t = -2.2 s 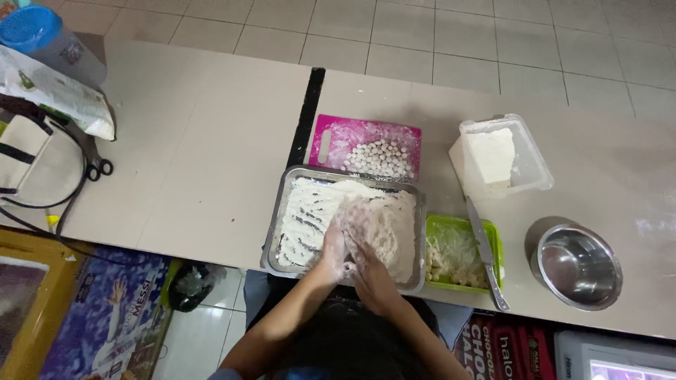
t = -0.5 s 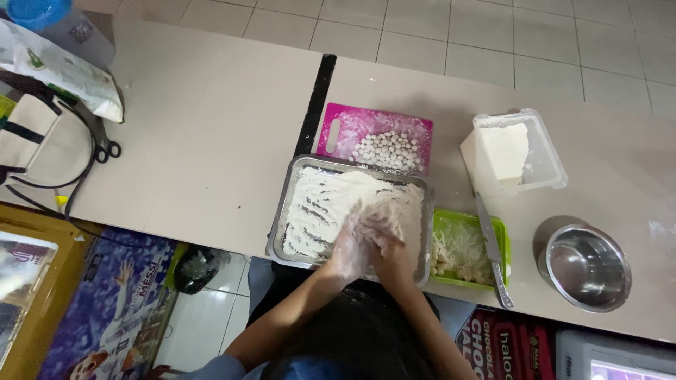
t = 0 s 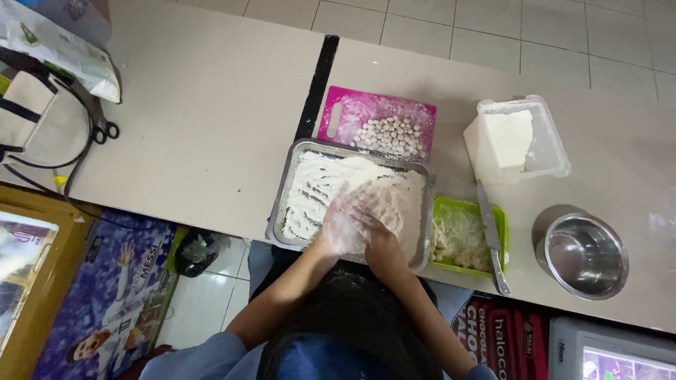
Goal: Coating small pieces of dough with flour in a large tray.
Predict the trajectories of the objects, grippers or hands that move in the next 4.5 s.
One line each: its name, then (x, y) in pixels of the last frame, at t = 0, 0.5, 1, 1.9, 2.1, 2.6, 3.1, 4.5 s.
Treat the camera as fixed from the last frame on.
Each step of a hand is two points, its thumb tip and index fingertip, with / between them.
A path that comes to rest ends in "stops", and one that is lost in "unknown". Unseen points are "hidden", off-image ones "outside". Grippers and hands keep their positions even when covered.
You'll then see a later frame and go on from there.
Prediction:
small floured dough ball: (355, 217) (352, 221) (354, 211) (411, 145) hidden hidden hidden hidden
left hand: (340, 183)/(375, 185) (345, 189)/(371, 190) (335, 184)/(366, 182) (335, 196)/(337, 183) (328, 190)/(327, 171) (355, 217)/(350, 197) (353, 207)/(356, 192) (331, 209)/(349, 168)
right hand: (373, 237)/(355, 216) (366, 240)/(354, 226) (369, 229)/(363, 211) (414, 147)/(411, 140) (400, 181)/(401, 186) (366, 232)/(376, 204) (387, 208)/(382, 195) (385, 224)/(397, 196)

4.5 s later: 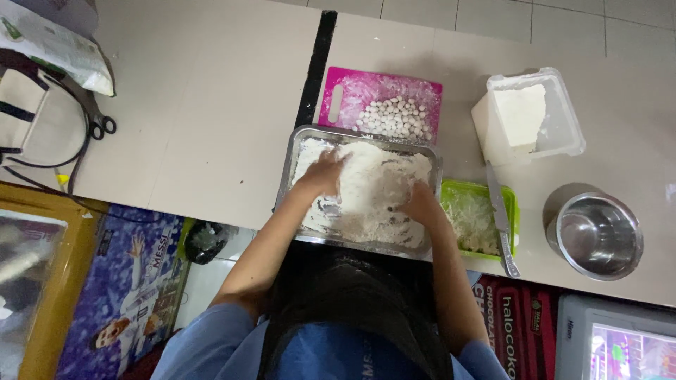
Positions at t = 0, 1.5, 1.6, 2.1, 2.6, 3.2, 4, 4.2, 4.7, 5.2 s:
small floured dough ball: hidden (385, 193) (387, 192) (382, 194) (377, 197) (387, 194) (379, 193) (377, 193) (350, 193) (352, 192)
left hand: (334, 195)/(351, 151) (379, 194)/(370, 182) (369, 192)/(377, 186) (355, 197)/(362, 173) (377, 200)/(384, 165) (366, 196)/(362, 180) (364, 189)/(363, 169) (356, 172)/(367, 168) (355, 184)/(359, 154) (331, 166)/(356, 162)
right hand: (390, 209)/(402, 179) (390, 200)/(391, 191) (396, 196)/(393, 184) (399, 208)/(389, 204) (389, 189)/(378, 185) (391, 197)/(394, 194) (390, 199)/(385, 181) (380, 196)/(378, 182) (393, 201)/(384, 195) (364, 208)/(367, 178)

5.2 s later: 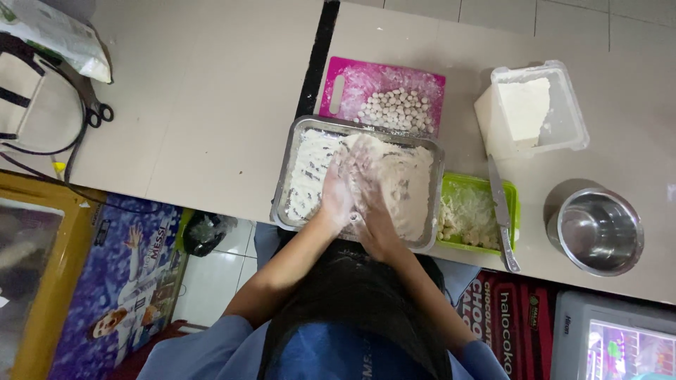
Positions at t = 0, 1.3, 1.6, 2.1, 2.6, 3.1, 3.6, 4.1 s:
small floured dough ball: (354, 185) (396, 193) (409, 152) (417, 128) hidden hidden hidden hidden
small floured dough ball: hidden hidden hidden hidden hidden (388, 191) (373, 192) (357, 194)
left hand: (333, 158)/(358, 154) (332, 162)/(345, 158) (331, 170)/(338, 164) (341, 176)/(343, 170) (354, 196)/(359, 174) (368, 179)/(378, 178) (362, 187)/(366, 168) (339, 156)/(370, 151)
right hand: (365, 201)/(369, 170) (381, 183)/(381, 178) (403, 152)/(400, 152) (410, 127)/(411, 123) (393, 202)/(400, 195) (393, 192)/(396, 184) (394, 199)/(395, 194) (361, 219)/(362, 190)

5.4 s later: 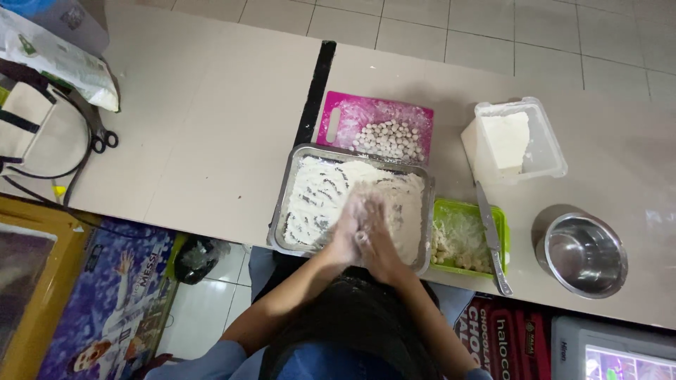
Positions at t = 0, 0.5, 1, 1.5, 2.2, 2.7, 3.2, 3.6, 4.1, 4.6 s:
small floured dough ball: hidden (357, 216) (356, 215) (358, 218) (381, 195) (396, 180) (412, 159) hidden hidden hidden
left hand: (354, 194)/(379, 209) (343, 183)/(370, 184) (350, 189)/(343, 177) (335, 186)/(358, 178) (347, 191)/(372, 195) (338, 186)/(355, 181) (342, 198)/(342, 188) (344, 224)/(342, 201) (353, 210)/(348, 183) (358, 204)/(366, 202)
right hand: (366, 233)/(359, 211) (360, 248)/(357, 219) (358, 248)/(357, 218) (361, 241)/(361, 211) (359, 225)/(362, 199) (394, 176)/(388, 177) (413, 161)/(406, 159) (374, 237)/(387, 224) (384, 225)/(390, 223) (377, 215)/(381, 202)

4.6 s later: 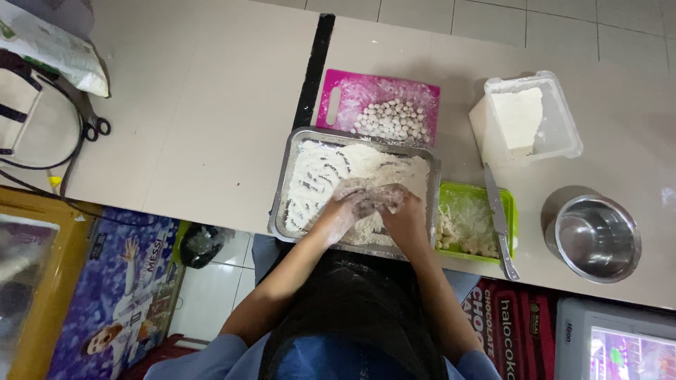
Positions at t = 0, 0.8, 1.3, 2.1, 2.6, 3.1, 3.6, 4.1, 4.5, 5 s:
small floured dough ball: (376, 201) (371, 198) (368, 196) hidden hidden hidden hidden hidden (375, 195) (416, 131)
left hand: (361, 194)/(368, 191) (360, 208)/(369, 182) (364, 194)/(357, 176) (348, 178)/(366, 185) (365, 180)/(373, 179) (375, 201)/(384, 196) (364, 192)/(379, 198) (353, 181)/(379, 183) (340, 173)/(360, 171) (326, 178)/(335, 171)
right hand: (380, 206)/(384, 193) (379, 204)/(381, 187) (375, 207)/(375, 182) (366, 216)/(368, 186) (374, 207)/(377, 179) (384, 197)/(386, 171) (381, 204)/(390, 174) (372, 197)/(382, 175) (371, 197)/(367, 193) (414, 134)/(410, 125)

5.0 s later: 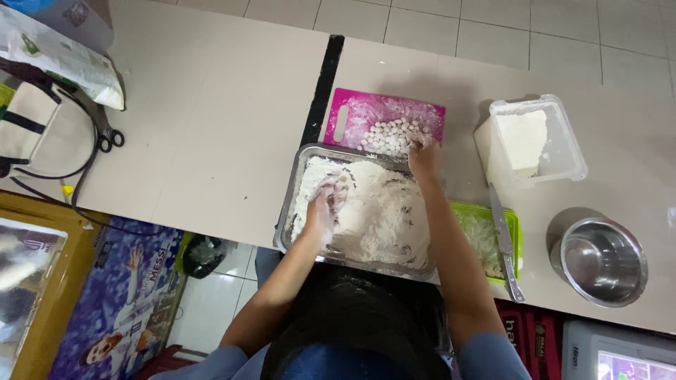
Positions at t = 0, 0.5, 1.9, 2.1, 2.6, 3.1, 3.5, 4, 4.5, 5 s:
small floured dough ball: hidden hidden (380, 205) (378, 207) (361, 205) hidden hidden hidden (365, 212) (367, 215)
left hand: (329, 187)/(338, 181) (345, 208)/(343, 186) (367, 205)/(366, 191) (360, 204)/(369, 193) (359, 209)/(356, 189) (357, 193)/(372, 202) (360, 189)/(378, 188) (357, 189)/(377, 193) (355, 184)/(374, 176) (359, 185)/(379, 186)
right hand: (416, 145)/(412, 136) (402, 194)/(406, 187) (381, 210)/(387, 203) (387, 211)/(389, 204) (384, 210)/(389, 202) (377, 224)/(374, 208) (374, 224)/(373, 203) (371, 231)/(372, 207) (368, 238)/(371, 207) (369, 240)/(376, 207)

